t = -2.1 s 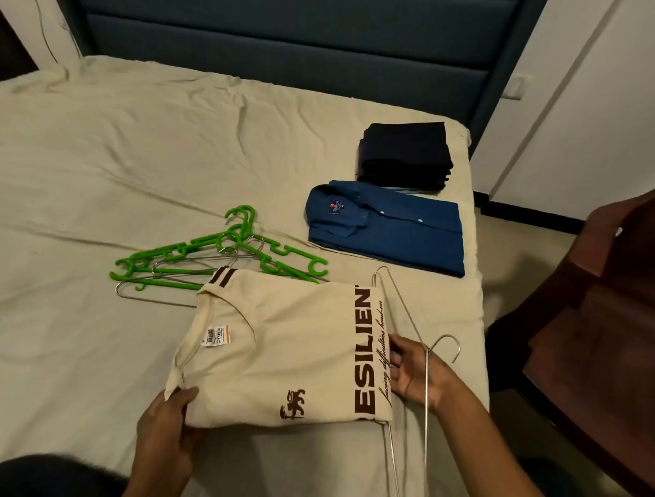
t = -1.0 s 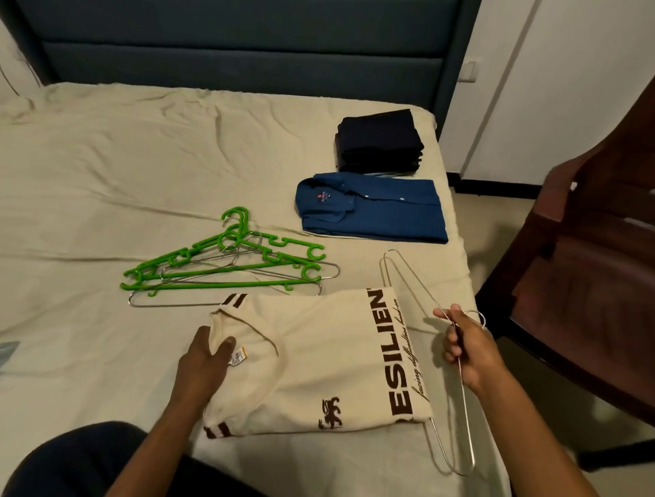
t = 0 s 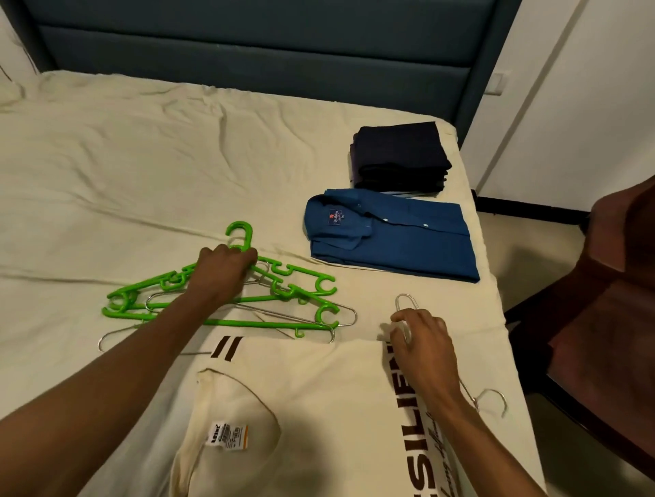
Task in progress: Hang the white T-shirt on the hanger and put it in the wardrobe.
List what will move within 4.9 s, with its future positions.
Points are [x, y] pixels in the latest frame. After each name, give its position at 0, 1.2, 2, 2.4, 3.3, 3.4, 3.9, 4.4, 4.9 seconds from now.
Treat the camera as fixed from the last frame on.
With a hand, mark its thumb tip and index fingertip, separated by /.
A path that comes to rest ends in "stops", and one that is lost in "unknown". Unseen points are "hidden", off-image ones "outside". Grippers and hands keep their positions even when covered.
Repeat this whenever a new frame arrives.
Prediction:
silver wire hanger: [466, 400] hidden [413, 324] stops
green plastic hanger: [225, 284] [224, 266] [238, 255] [260, 221] [253, 247] [249, 248] stops
green plastic hanger: [251, 277] [239, 283] [231, 279] [234, 273] [229, 278] stops
left hand: [240, 270]/[246, 264] [203, 240]/[177, 235] [216, 225]/[193, 246] [244, 182]/[213, 191] [228, 219]/[205, 235] [226, 222]/[209, 233] [326, 234]/[323, 243] [367, 216]/[367, 211] [338, 244]/[335, 239]
right hand: [398, 325]/[394, 315] [319, 248]/[322, 236] [386, 206]/[386, 209] [412, 197]/[411, 197] [327, 253]/[344, 228] [335, 249]/[345, 230] [367, 219]/[372, 221] [360, 233]/[366, 221] [370, 224]/[368, 228]

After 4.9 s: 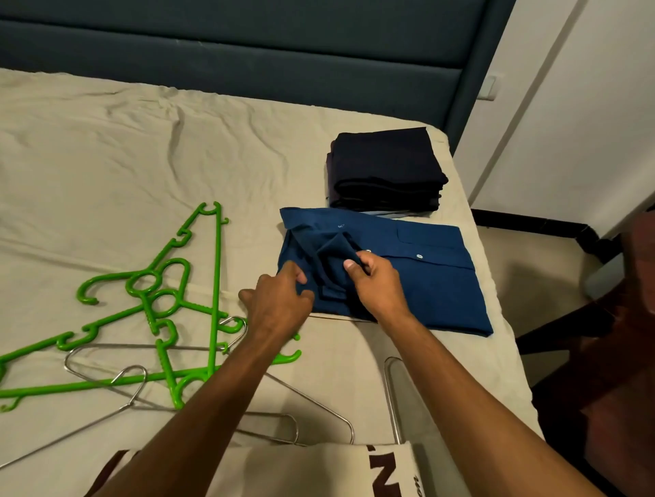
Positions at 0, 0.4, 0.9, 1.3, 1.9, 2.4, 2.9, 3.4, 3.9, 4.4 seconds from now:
blue button-up shirt: [387, 268] [382, 262] [390, 256] [388, 255] [389, 257] [386, 255] [381, 259] [382, 260] [384, 258] [397, 262]
left hand: [304, 287]/[301, 280] [301, 269]/[305, 262] [320, 247]/[309, 249] [337, 245]/[325, 247] [396, 230]/[400, 218] [329, 224]/[331, 222] [322, 196]/[302, 182] [319, 237]/[323, 224] [360, 212]/[347, 220] [487, 200]/[465, 230]
right hand: [347, 258]/[345, 264] [385, 244]/[386, 244] [429, 245]/[423, 236] [425, 246]/[418, 235] [398, 255]/[407, 238] [400, 249]/[404, 241] [393, 247]/[396, 242] [397, 251]/[409, 245] [409, 246]/[416, 235] [450, 229]/[464, 219]

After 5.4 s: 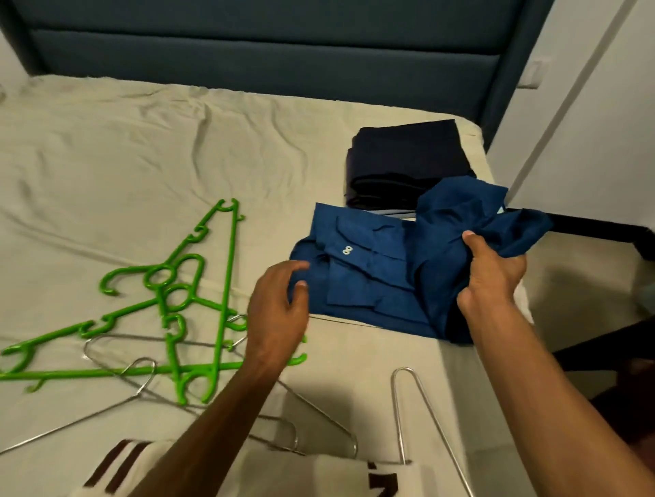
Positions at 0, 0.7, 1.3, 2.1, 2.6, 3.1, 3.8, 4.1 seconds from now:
blue button-up shirt: [409, 266] [405, 261] [415, 265] [410, 258] [410, 268] [400, 268] [390, 269] [393, 270]
green plastic hanger: [194, 287] [203, 285] [227, 260] [384, 247] [380, 250] [408, 254] [476, 254] [494, 265]
left hand: [299, 282]/[305, 263] [186, 272]/[152, 269] [193, 231]/[185, 226] [355, 220]/[351, 209] [352, 223]/[354, 212] [403, 217]/[416, 188] [366, 244]/[342, 222] [357, 245]/[335, 221]
right hand: [462, 228]/[491, 223] [457, 226]/[487, 220] [477, 232]/[504, 228] [430, 221]/[475, 201] [366, 246]/[351, 265] [418, 244]/[398, 242] [497, 262]/[500, 255] [518, 277]/[524, 267]

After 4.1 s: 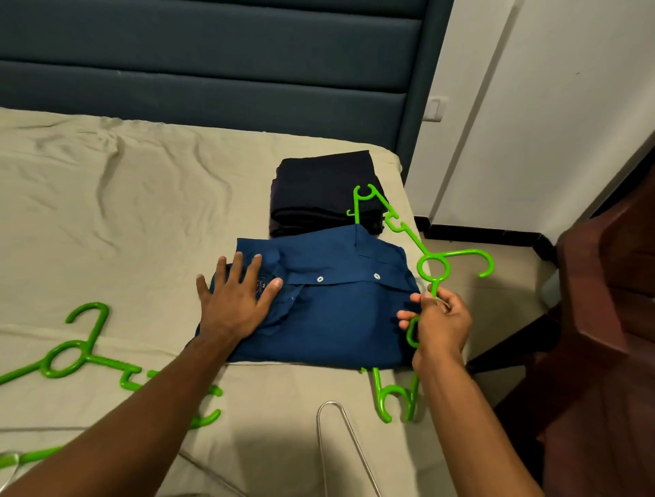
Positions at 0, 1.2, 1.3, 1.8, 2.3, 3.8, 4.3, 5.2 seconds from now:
blue button-up shirt: [317, 299] [324, 302] [323, 303] [322, 298] [326, 285] hidden hidden hidden
green plastic hanger: [407, 285] [453, 297] [447, 298] [461, 279] [459, 230] hidden hidden hidden
left hand: [276, 278]/[256, 255] [322, 298]/[307, 264] [322, 298]/[307, 263] [299, 323]/[291, 280] [288, 327]/[279, 278] unknown
right hand: [427, 295]/[431, 285] [469, 302]/[471, 295] [463, 306]/[467, 299] [481, 284]/[485, 275] [487, 234]/[489, 225] unknown

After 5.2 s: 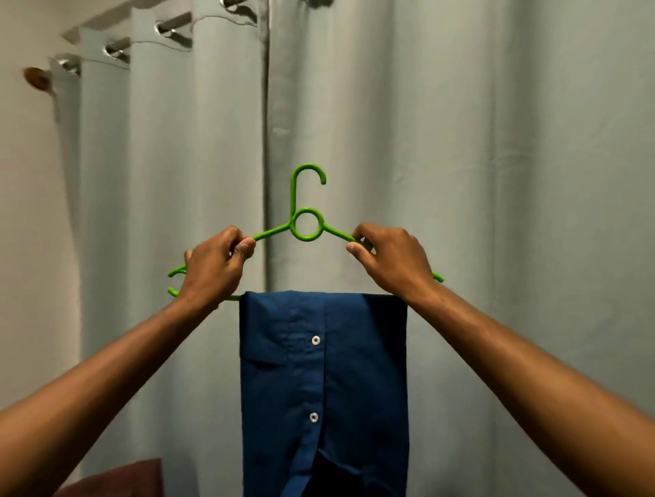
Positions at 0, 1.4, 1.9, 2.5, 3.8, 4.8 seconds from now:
blue button-up shirt: [323, 395] outside outside outside outside outside
green plastic hanger: [307, 254] outside outside outside outside outside
left hand: [248, 238]/[246, 255] outside outside outside outside outside
right hand: [345, 242]/[352, 242] outside unknown

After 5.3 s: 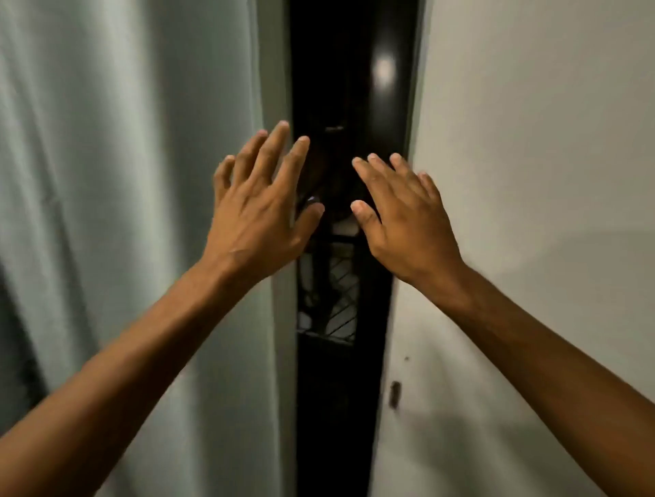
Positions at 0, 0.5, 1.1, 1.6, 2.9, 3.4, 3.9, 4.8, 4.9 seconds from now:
left hand: [319, 203]/[299, 137] outside outside unknown
right hand: [358, 201]/[360, 162] outside outside outside unknown

